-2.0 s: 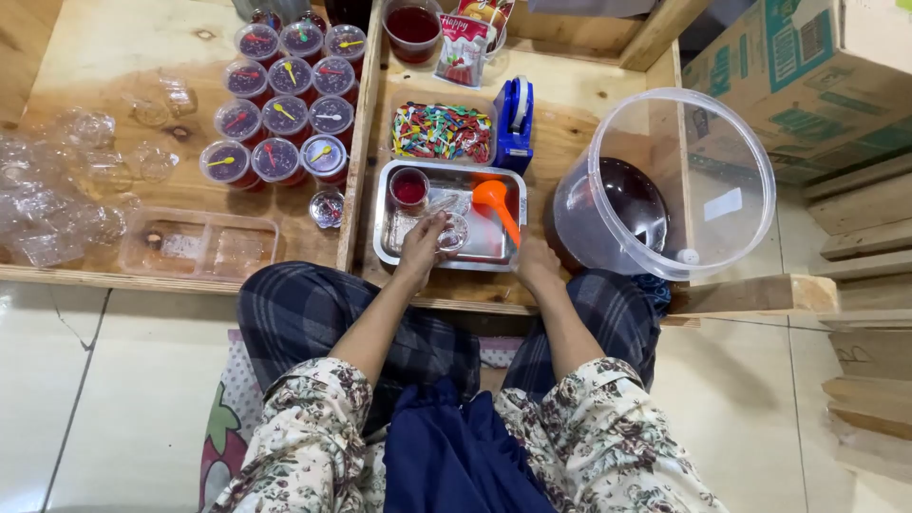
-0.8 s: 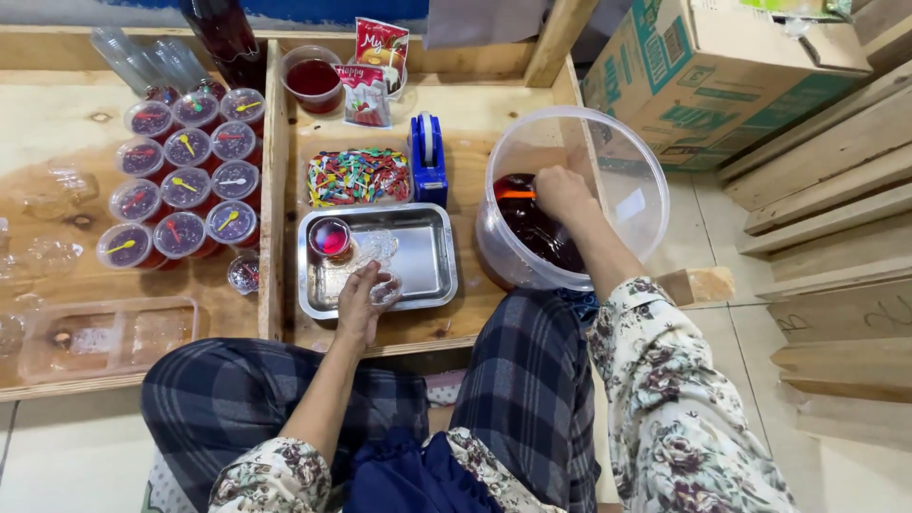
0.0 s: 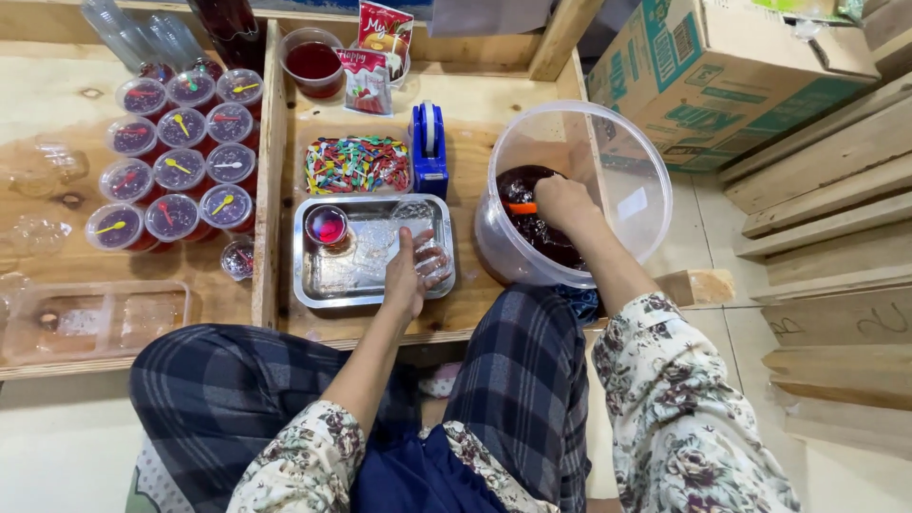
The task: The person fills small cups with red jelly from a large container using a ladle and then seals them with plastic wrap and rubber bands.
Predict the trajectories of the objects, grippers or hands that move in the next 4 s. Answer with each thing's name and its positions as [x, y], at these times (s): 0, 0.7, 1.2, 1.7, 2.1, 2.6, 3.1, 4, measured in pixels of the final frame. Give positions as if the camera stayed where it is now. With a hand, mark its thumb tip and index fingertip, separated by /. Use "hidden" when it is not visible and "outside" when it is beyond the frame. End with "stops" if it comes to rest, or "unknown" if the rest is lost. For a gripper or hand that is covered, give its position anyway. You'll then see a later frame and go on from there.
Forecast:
orange plastic ladle: [524, 208] [519, 209] [540, 222] [529, 190] [529, 236] [540, 188] [536, 241] [522, 213]
right hand: [550, 201]/[547, 204] [543, 206]/[538, 208] [562, 209]/[561, 216] [555, 185]/[556, 194] [540, 225]/[541, 228] [566, 178]/[563, 188] [544, 229]/[541, 235] [540, 223]/[534, 217]

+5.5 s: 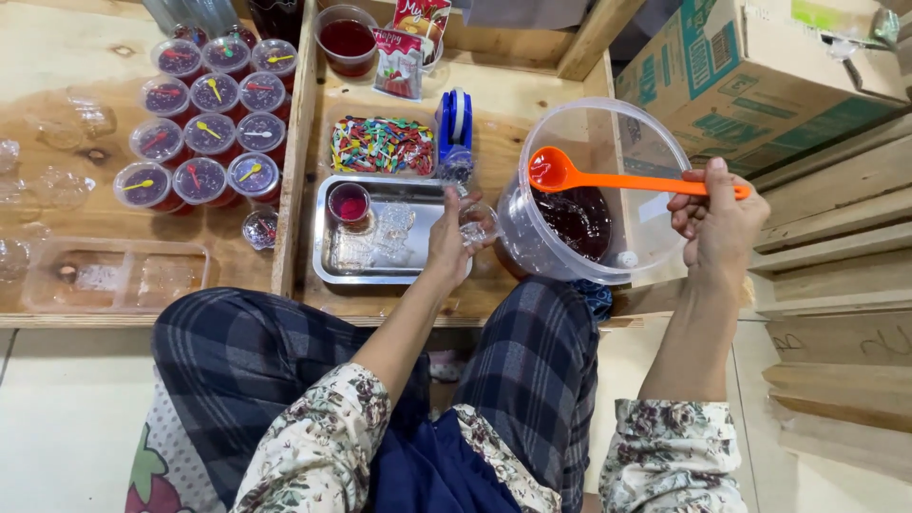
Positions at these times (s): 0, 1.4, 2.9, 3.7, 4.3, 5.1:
orange plastic ladle: [620, 180] [573, 219] [629, 196] [572, 205] [574, 201] [625, 208]
small clear cup with hinged lid: [476, 227] [481, 213] [488, 216] [479, 208] stops
left hand: [446, 190]/[482, 196] [456, 168]/[485, 183] [464, 176]/[501, 188] [451, 172]/[488, 188] stops
right hand: [723, 161]/[694, 174] [645, 264]/[636, 253] [744, 195]/[717, 198] [674, 204]/[648, 208] [675, 197]/[651, 203] [737, 222]/[713, 223]

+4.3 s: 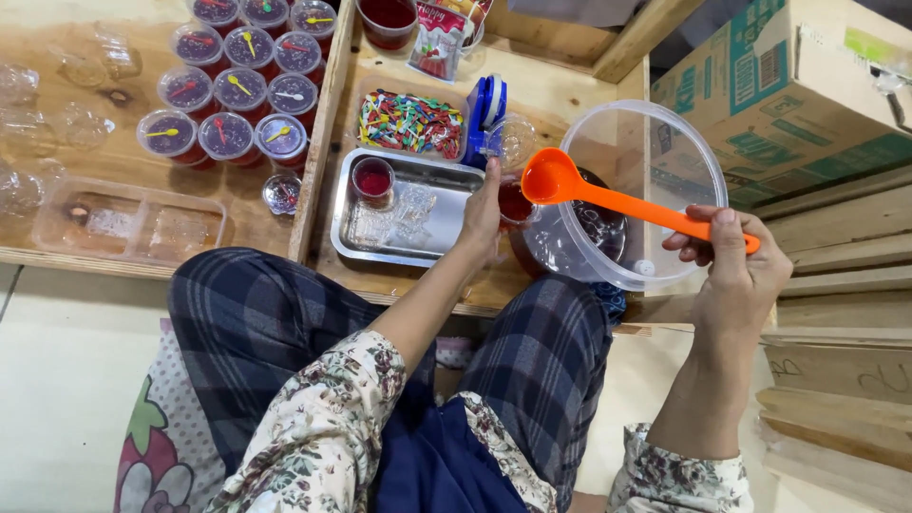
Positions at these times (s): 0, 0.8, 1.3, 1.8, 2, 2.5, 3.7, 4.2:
orange plastic ladle: [621, 204] [670, 217] [653, 209] [632, 219] [600, 190] [453, 198] [454, 218] [454, 218]
small clear cup with hinged lid: [513, 201] [510, 201] [492, 201] [442, 189] [415, 178] [391, 167] [420, 177] [420, 173]
left hand: [491, 160]/[524, 175] [487, 159]/[523, 174] [468, 157]/[500, 174] [415, 147]/[450, 160] [385, 132]/[421, 150] [362, 121]/[394, 143] [395, 134]/[431, 148] [422, 164]/[427, 145]
right hand: [728, 212]/[699, 214] [785, 244]/[758, 242] [674, 270]/[669, 253] [714, 272]/[684, 257] [687, 252]/[658, 233] [451, 233]/[446, 219] [436, 172]/[434, 157] [442, 176]/[430, 162]

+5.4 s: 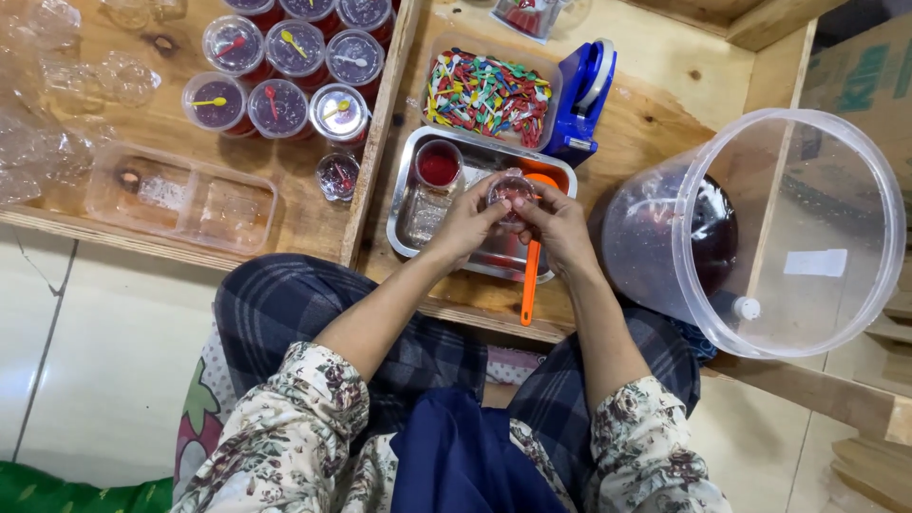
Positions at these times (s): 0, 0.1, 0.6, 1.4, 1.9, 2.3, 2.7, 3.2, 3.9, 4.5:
left hand: [513, 202]/[512, 169] [512, 204]/[509, 171] [511, 205]/[510, 174] [508, 196]/[509, 178] [509, 202]/[511, 183] [509, 200]/[512, 181] [503, 196]/[507, 178] [507, 199]/[509, 180] [513, 206]/[503, 186] [512, 203]/[505, 186]

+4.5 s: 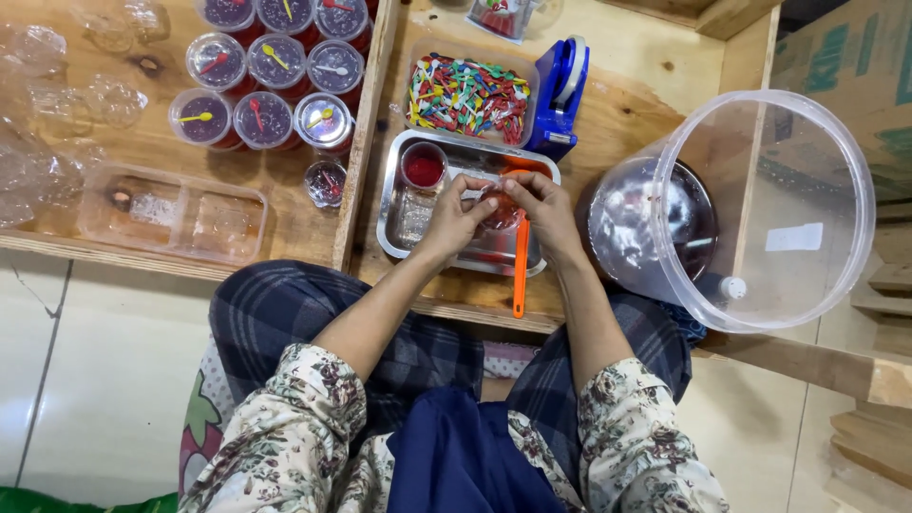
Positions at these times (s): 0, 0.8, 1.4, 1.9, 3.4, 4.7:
small clear cup with hinged lid: [497, 208] [485, 196] [454, 161] [447, 151] [438, 175] [338, 163]
left hand: [497, 201]/[490, 184] [483, 188]/[474, 173] [444, 152]/[436, 140] [435, 143]/[427, 132] [435, 165]/[428, 153] [329, 161]/[325, 158]
right hand: [498, 181]/[499, 177] [491, 197]/[492, 180] [488, 146]/[488, 123] [467, 135]/[469, 127] [452, 173]/[441, 163] [348, 190]/[332, 169]

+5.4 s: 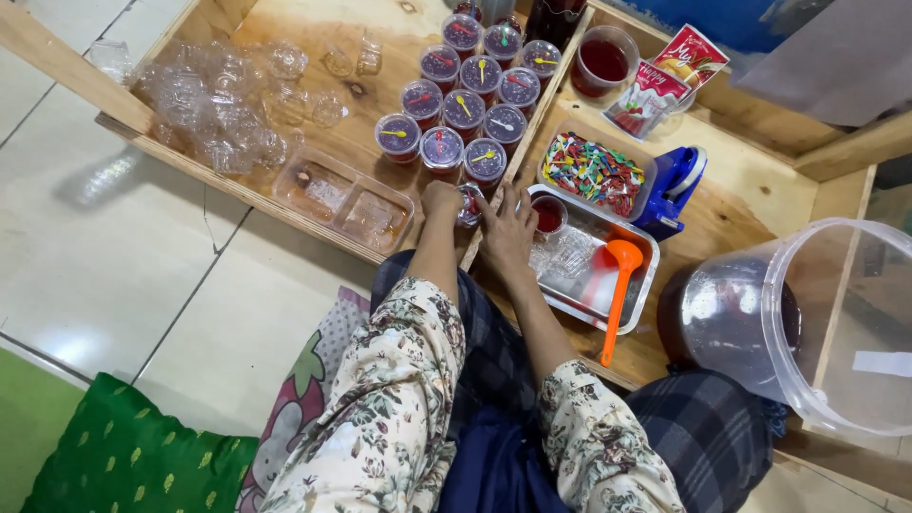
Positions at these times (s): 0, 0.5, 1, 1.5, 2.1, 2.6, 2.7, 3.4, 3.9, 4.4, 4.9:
orange plastic ladle: [620, 292] [620, 292] [620, 292] [620, 292] [620, 292] [638, 277] [647, 278] [888, 357] [762, 298] [775, 336] [787, 301]
small clear cup with hinged lid: [570, 256] [570, 256] [570, 253] [615, 254] [619, 260] [616, 256] [619, 249] [629, 255] [632, 251] [629, 253] [616, 263]
left hand: [455, 199]/[459, 197] [455, 198]/[449, 198] [460, 173]/[465, 165] [588, 247]/[581, 225] [620, 271]/[620, 236] [609, 265]/[606, 227] [611, 263]/[607, 226] [618, 256]/[622, 228] [622, 247]/[620, 223] [623, 251]/[621, 224] [605, 263]/[604, 236]
right hand: [484, 222]/[477, 200] [486, 220]/[475, 196] [572, 249]/[585, 235] [615, 278]/[616, 270] [636, 301]/[639, 283] [626, 322]/[629, 305] [647, 320]/[650, 309] [903, 425]/outside [779, 310]/[780, 308] [795, 340]/[788, 353] [817, 312]/[804, 313]

